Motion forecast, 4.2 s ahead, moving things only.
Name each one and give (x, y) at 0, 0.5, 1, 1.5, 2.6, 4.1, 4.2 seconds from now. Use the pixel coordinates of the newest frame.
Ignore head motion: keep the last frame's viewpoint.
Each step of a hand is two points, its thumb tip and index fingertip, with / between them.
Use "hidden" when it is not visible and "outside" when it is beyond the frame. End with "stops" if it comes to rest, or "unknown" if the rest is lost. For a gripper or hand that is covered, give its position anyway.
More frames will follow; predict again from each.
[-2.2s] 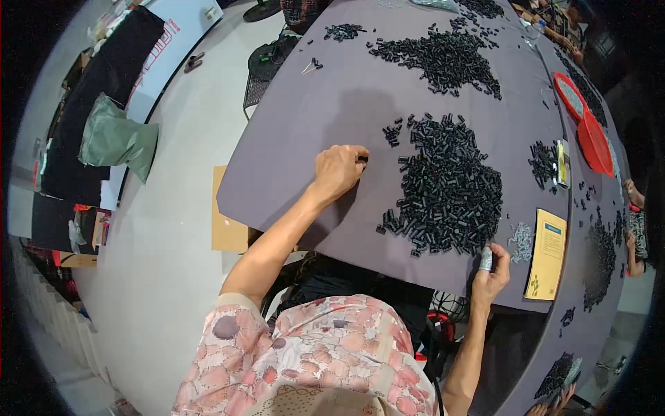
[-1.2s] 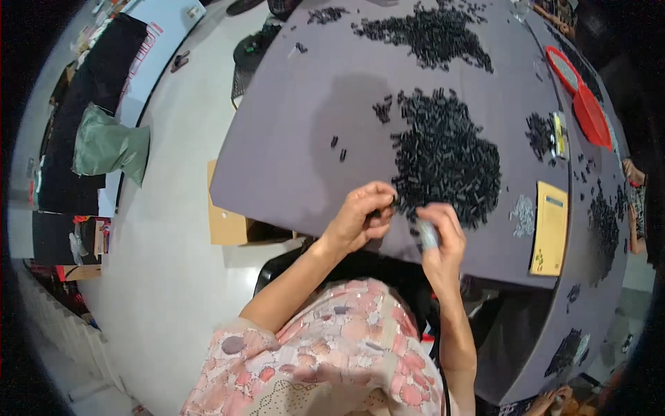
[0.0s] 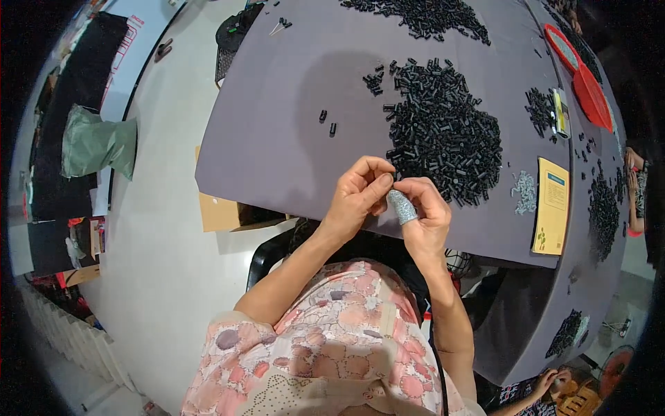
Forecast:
small black plastic tube: (396, 177) (395, 185) (383, 193) (365, 196) (316, 160) (396, 168) (397, 168)
left hand: (387, 174)/(391, 170) (382, 178)/(388, 175) (375, 180)/(383, 188) (362, 183)/(369, 191) (307, 152)/(315, 151) (381, 156)/(391, 159) (382, 155)/(391, 159)
right hand: (402, 201)/(399, 184) (418, 208)/(404, 181) (406, 210)/(390, 191) (385, 206)/(373, 194) (385, 108)/(375, 94) (410, 177)/(409, 164) (411, 176)/(410, 163)

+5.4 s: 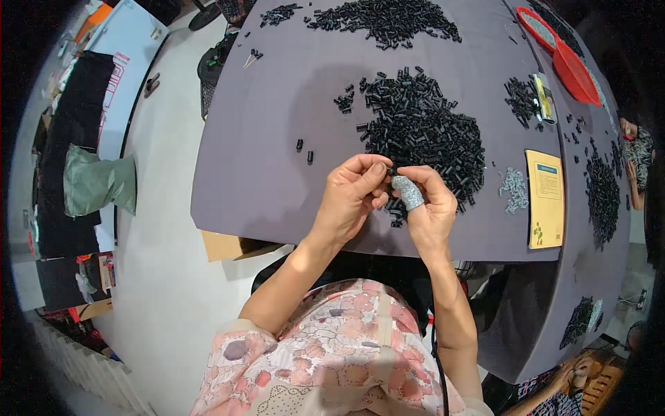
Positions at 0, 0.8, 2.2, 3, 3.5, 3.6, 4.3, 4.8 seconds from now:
small black plastic tube: (392, 172) (387, 174) (382, 197) hidden hidden hidden hidden hidden
left hand: (377, 163)/(387, 164) (374, 168)/(386, 166) (374, 186)/(377, 163) (343, 198)/(350, 184) (245, 234)/(249, 232) (243, 228)/(246, 223) (265, 250)/(263, 250) (305, 212)/(303, 211)
right hand: (402, 185)/(401, 174) (403, 190)/(401, 175) (375, 210)/(372, 181) (348, 213)/(344, 193) (343, 228)/(327, 213) (347, 238)/(328, 221) (512, 216)/(512, 202) (502, 196)/(503, 193)

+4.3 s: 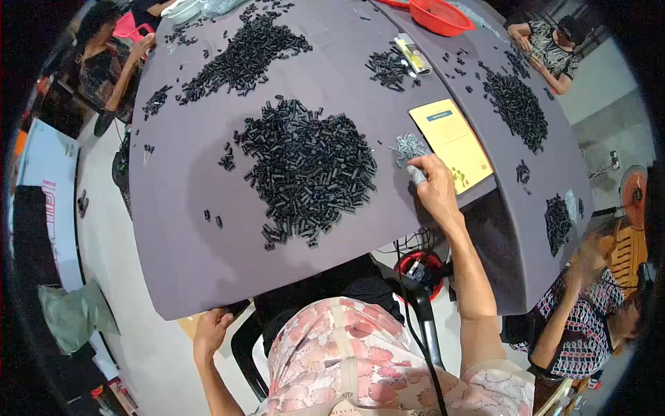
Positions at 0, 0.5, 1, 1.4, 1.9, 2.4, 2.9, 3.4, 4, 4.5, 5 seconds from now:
left hand: (228, 316)/(227, 317) (233, 271)/(234, 270) (328, 210)/(334, 201) (328, 213)/(330, 208) (336, 205)/(333, 209) (311, 196)/(312, 209) (293, 199)/(299, 209) (277, 187)/(280, 192) (238, 174)/(233, 173) (237, 159)/(233, 154) (237, 147)/(238, 141)
right hand: (421, 177)/(413, 164) (404, 164)/(404, 161) (342, 202)/(341, 204) (337, 211)/(335, 208) (347, 205)/(346, 197) (401, 173)/(390, 158) (315, 209)/(303, 200) (362, 159)/(360, 158) (362, 190)/(366, 194) (365, 194)/(368, 196) (364, 204)/(363, 201)

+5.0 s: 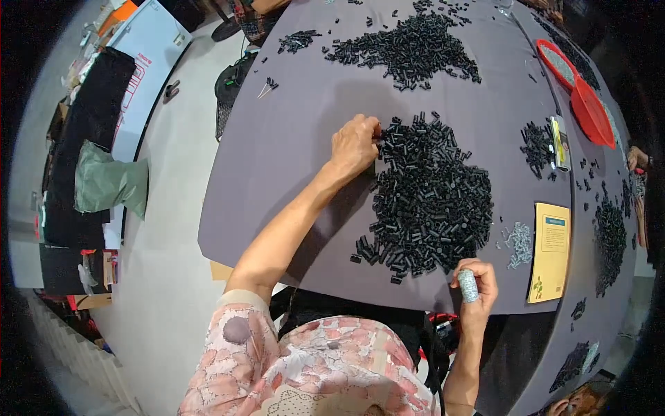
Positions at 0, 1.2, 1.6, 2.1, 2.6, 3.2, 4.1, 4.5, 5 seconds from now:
small black plastic tube: hidden (379, 248) (347, 235) (344, 231) (342, 223) (352, 225) (364, 239) (368, 242) (383, 257)
left hand: (372, 137)/(376, 132) (377, 255)/(379, 247) (345, 243)/(344, 235) (345, 236)/(343, 228) (341, 231)/(343, 223) (346, 230)/(352, 220) (354, 238)/(360, 234) (358, 242)/(365, 237) (372, 252)/(381, 249)
right hand: (464, 275)/(465, 271) (390, 255)/(384, 246) (371, 219)/(365, 211) (382, 149)/(366, 141) (382, 162)/(369, 150) (381, 214)/(377, 192) outside outside (408, 281)/(388, 252)

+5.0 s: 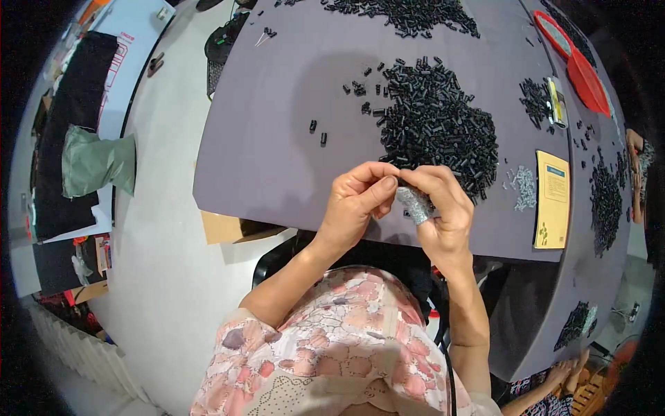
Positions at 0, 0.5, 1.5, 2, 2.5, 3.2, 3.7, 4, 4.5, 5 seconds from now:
left hand: (388, 176)/(397, 173) (381, 167)/(388, 171) (387, 174)/(395, 158) stops
right hand: (426, 207)/(408, 171) (414, 193)/(408, 177) (406, 191)/(406, 178) (406, 190)/(406, 178) (410, 193)/(410, 181) (415, 198)/(411, 179) (410, 193)/(410, 178) (413, 199)/(413, 183) (409, 195)/(409, 178) (403, 200)/(408, 170)

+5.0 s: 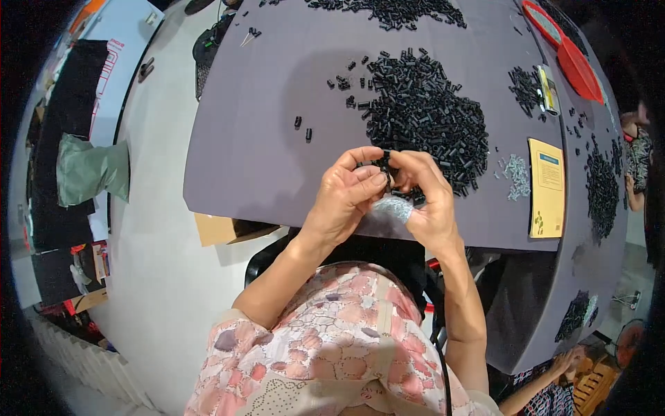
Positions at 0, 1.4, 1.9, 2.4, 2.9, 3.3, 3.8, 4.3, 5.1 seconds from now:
small black plastic tube: (387, 177) (381, 188) (347, 164) (314, 143) hidden hidden hidden hidden hidden
left hand: (382, 174)/(380, 151) (377, 185)/(380, 170) (366, 175)/(372, 172) (306, 125)/(313, 135) (359, 66)/(363, 57) (378, 53)/(390, 51) (375, 58)/(380, 52) (383, 158)/(383, 146) (367, 168)/(372, 158)
right hand: (390, 192)/(393, 161) (408, 210)/(415, 181) (504, 168)/(504, 164) (512, 169)/(513, 162) (482, 177)/(485, 169) (481, 192)/(482, 178) (450, 205)/(447, 191) (420, 178)/(406, 150) (388, 168)/(383, 150)

